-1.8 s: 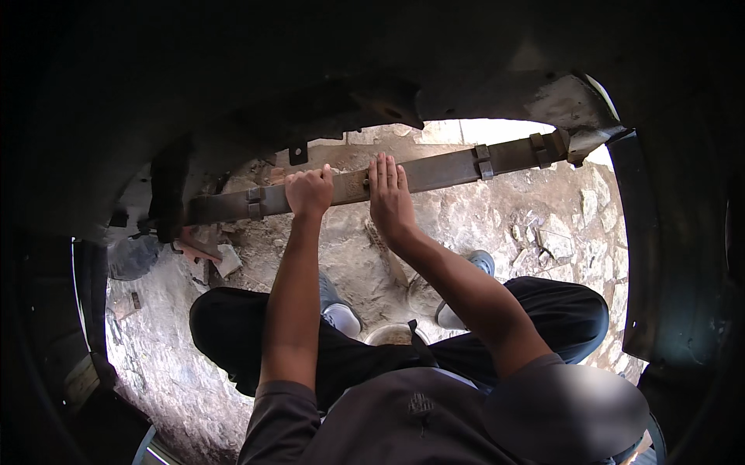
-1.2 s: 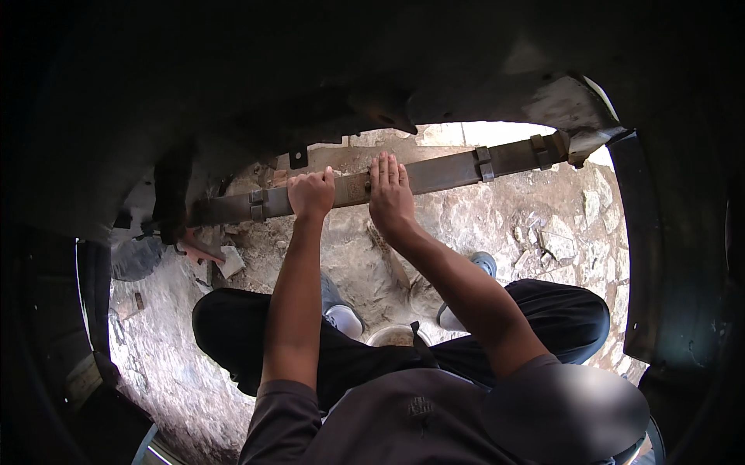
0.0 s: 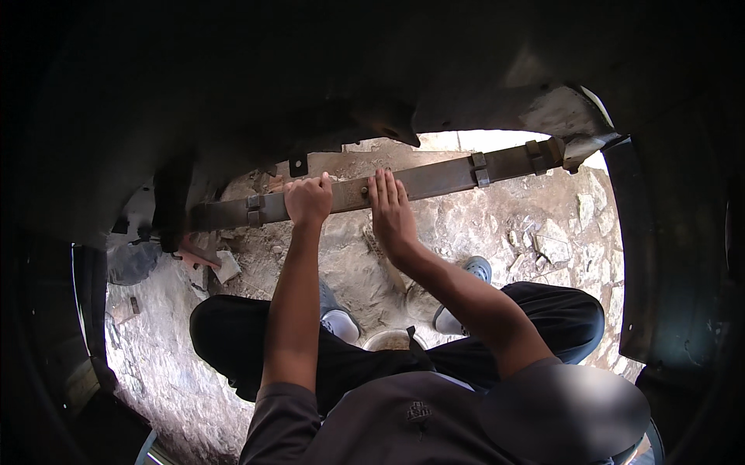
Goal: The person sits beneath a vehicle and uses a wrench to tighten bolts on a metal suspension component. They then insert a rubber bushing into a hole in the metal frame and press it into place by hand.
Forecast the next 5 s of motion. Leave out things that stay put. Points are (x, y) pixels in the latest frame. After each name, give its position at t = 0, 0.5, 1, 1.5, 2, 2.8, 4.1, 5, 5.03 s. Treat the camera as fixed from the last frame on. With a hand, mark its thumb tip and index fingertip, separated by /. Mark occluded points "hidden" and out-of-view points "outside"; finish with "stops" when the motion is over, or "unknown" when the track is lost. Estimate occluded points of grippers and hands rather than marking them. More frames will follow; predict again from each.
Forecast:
maroon sandpaper piece: hidden hidden hidden hidden (390, 235) (387, 240) (360, 224) stops
left hand: (326, 174)/(320, 188) (327, 172)/(320, 186) (326, 173)/(319, 186) (325, 175)/(319, 186) (369, 231)/(372, 228) (374, 232)/(377, 231) (351, 211)/(352, 218) (345, 209)/(353, 224) (343, 209)/(351, 224)
right hand: (378, 208)/(376, 176) (378, 205)/(376, 174) (380, 197)/(377, 167) (382, 225)/(375, 206) (388, 232)/(386, 227) (391, 233)/(390, 234) (372, 206)/(365, 221) (366, 202)/(362, 219) (365, 202)/(361, 219)

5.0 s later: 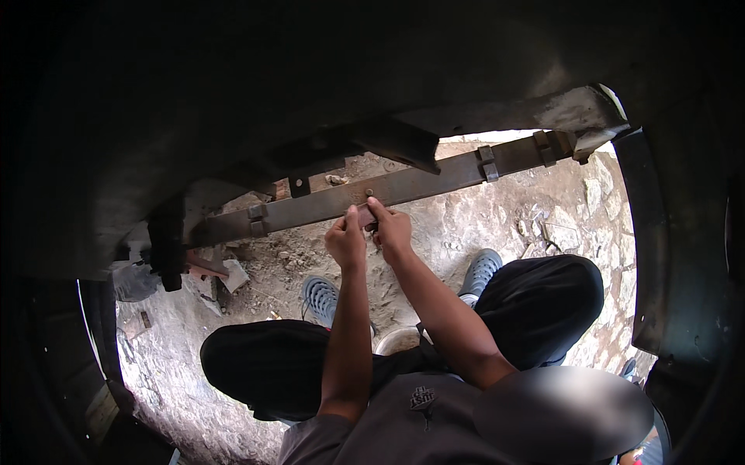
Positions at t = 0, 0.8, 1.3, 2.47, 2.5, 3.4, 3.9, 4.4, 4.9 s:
maroon sandpaper piece: (365, 216) (353, 214) (352, 215) (368, 211) (374, 210) (362, 214) (374, 214) (381, 216) (392, 222)
left hand: (349, 207)/(359, 221) (336, 207)/(347, 220) (335, 209)/(344, 217) (354, 204)/(361, 215) (360, 202)/(365, 214) (346, 207)/(354, 215) (357, 211)/(367, 219) (367, 219)/(370, 220) (370, 224)/(371, 215)
right hand: (371, 199)/(368, 216) (359, 197)/(356, 215) (355, 197)/(355, 216) (372, 193)/(370, 208) (378, 191)/(376, 205) (365, 198)/(364, 214) (373, 196)/(372, 211) (386, 215)/(385, 216) (404, 214)/(413, 216)

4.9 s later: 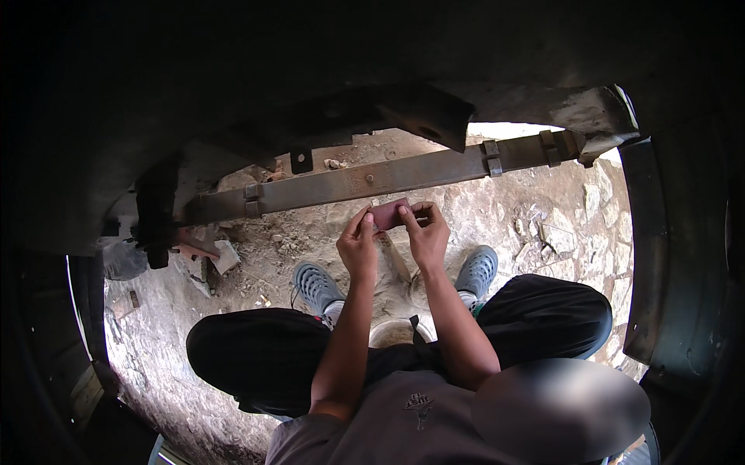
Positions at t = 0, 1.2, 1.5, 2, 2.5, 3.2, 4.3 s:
maroon sandpaper piece: (389, 215) (391, 212) (381, 215) (342, 214) (274, 230) (239, 227) (232, 223)
left hand: (367, 215)/(368, 207) (388, 225)/(374, 201) (367, 218)/(363, 204) (333, 212)/(341, 204) (268, 233)/(270, 222) (230, 234)/(225, 221) (220, 228)/(217, 216)
right hand: (402, 208)/(411, 210) (401, 202)/(416, 219) (390, 208)/(403, 214) (348, 218)/(347, 225) (283, 240)/(278, 219) (251, 231)/(244, 207) (244, 237)/(244, 211)

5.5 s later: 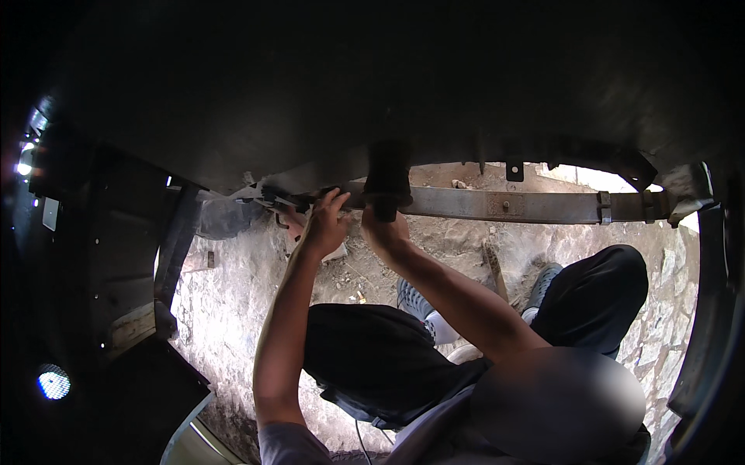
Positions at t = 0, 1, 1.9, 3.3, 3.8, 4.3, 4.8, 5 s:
maroon sandpaper piece: hidden hidden hidden (417, 257) (443, 269) (450, 277) hidden hidden
wooden-handled wire brush: (495, 271) (495, 271) (495, 271) (495, 271) (494, 268) (470, 265) (390, 212) (378, 185)
left hand: (350, 219)/(344, 196) (349, 225)/(345, 198) (352, 223)/(352, 199) (409, 263)/(406, 241) (439, 265)/(434, 253) (447, 274)/(441, 261) (439, 255)/(432, 247) (440, 260)/(435, 253)
right hand: (367, 215)/(382, 196) (365, 227)/(373, 208) (360, 206)/(374, 193) (416, 273)/(413, 265) (489, 282)/(506, 266) (466, 276)/(477, 265) (397, 244)/(400, 209) (384, 204)/(387, 177)

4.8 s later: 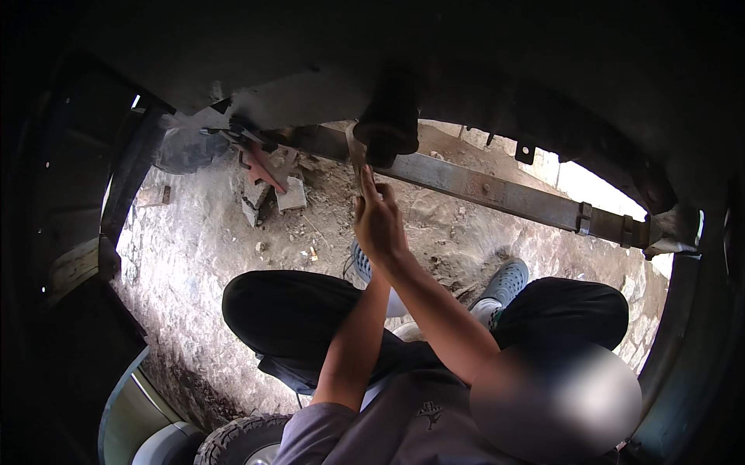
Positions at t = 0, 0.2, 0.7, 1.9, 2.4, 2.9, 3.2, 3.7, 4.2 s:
maroon sandpaper piece: hidden hidden hidden (369, 208) (330, 175) (343, 159) (346, 162) (352, 191) (415, 190)
wooden-handled wire brush: (360, 166) (352, 136) (355, 167) (421, 219) (393, 224) (393, 223) (391, 222) (391, 220) hidden
left hand: (398, 223)/(392, 214) (398, 229)/(394, 221) (390, 215)/(385, 208) (369, 207)/(358, 195) (333, 166)/(308, 165) (344, 149)/(331, 152) (348, 153)/(343, 149) (349, 188)/(348, 179) (398, 195)/(403, 187)
right hand: (359, 203)/(369, 166) (353, 158)/(362, 131) (358, 193)/(364, 157) (418, 252)/(425, 227) (396, 238)/(396, 220) (399, 242)/(398, 220) (397, 242)/(395, 224) (393, 232)/(393, 218) (419, 186)/(416, 180)

